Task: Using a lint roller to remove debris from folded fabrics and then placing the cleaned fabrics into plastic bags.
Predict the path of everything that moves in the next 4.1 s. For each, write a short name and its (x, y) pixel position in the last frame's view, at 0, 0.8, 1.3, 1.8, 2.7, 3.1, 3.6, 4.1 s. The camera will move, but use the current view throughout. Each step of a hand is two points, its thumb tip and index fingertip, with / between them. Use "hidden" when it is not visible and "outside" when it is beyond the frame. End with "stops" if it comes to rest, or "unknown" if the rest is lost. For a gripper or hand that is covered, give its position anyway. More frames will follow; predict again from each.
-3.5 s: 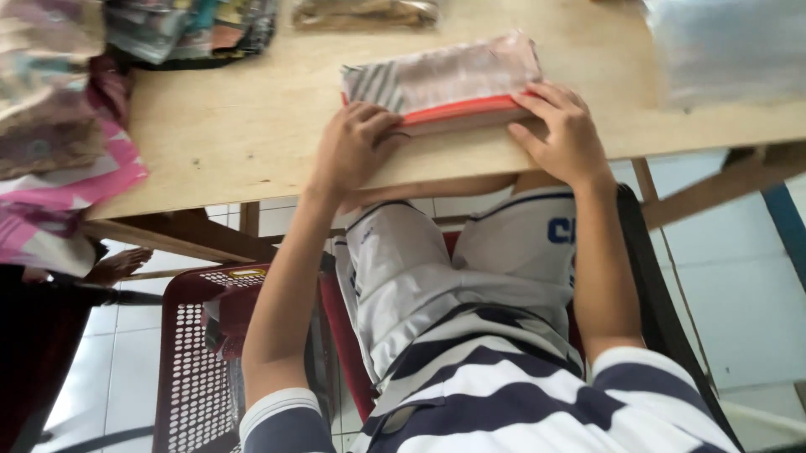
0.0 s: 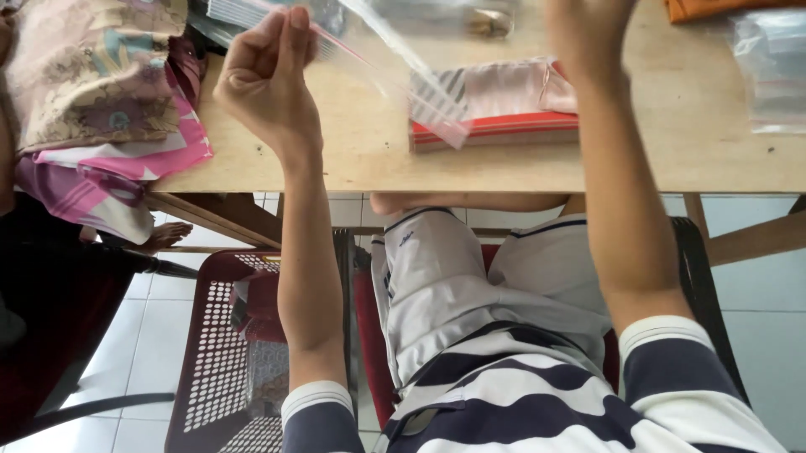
folded red and white striped fabric: (506, 103) (506, 103) (506, 103) (506, 103) (510, 103) (513, 105) (480, 101) (473, 101)
clear plastic zip bag: (403, 44) (410, 59) (440, 53) (430, 36) (374, 39) (348, 49) (310, 36) (373, 18)
left hand: (299, 19)/(288, 22) (429, 78)/(417, 41) (374, 36)/(394, 34) (476, 85)/(504, 62) (336, 88)/(328, 10) (297, 59)/(280, 18) (370, 32)/(362, 13) (432, 46)/outside
right hand: (487, 19)/(509, 30) (530, 62)/(545, 36) (517, 99)/(554, 114) (457, 95)/(451, 84) (457, 84)/(469, 62) (470, 127)/(496, 94) (467, 93)/(465, 79) (462, 32)/(456, 44)

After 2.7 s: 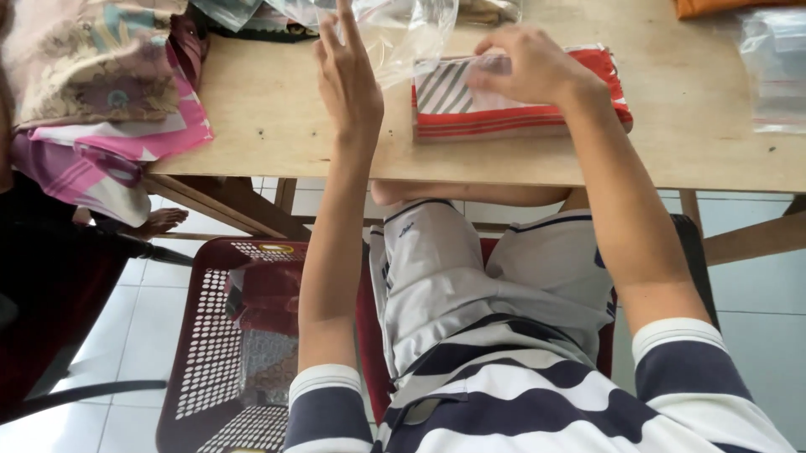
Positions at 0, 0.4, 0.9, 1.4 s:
folded red and white striped fabric: (519, 98) (521, 100) (489, 94) (483, 95)
clear plastic zip bag: (384, 28) (358, 37) (321, 21) (387, 4)
left hand: (341, 78)/outside (303, 46)/(288, 4) (380, 21)/(372, 2) (442, 37)/outside
right hand: (466, 77)/(478, 56) (477, 122)/(503, 89) (477, 85)/(474, 72) (474, 23)/(467, 35)

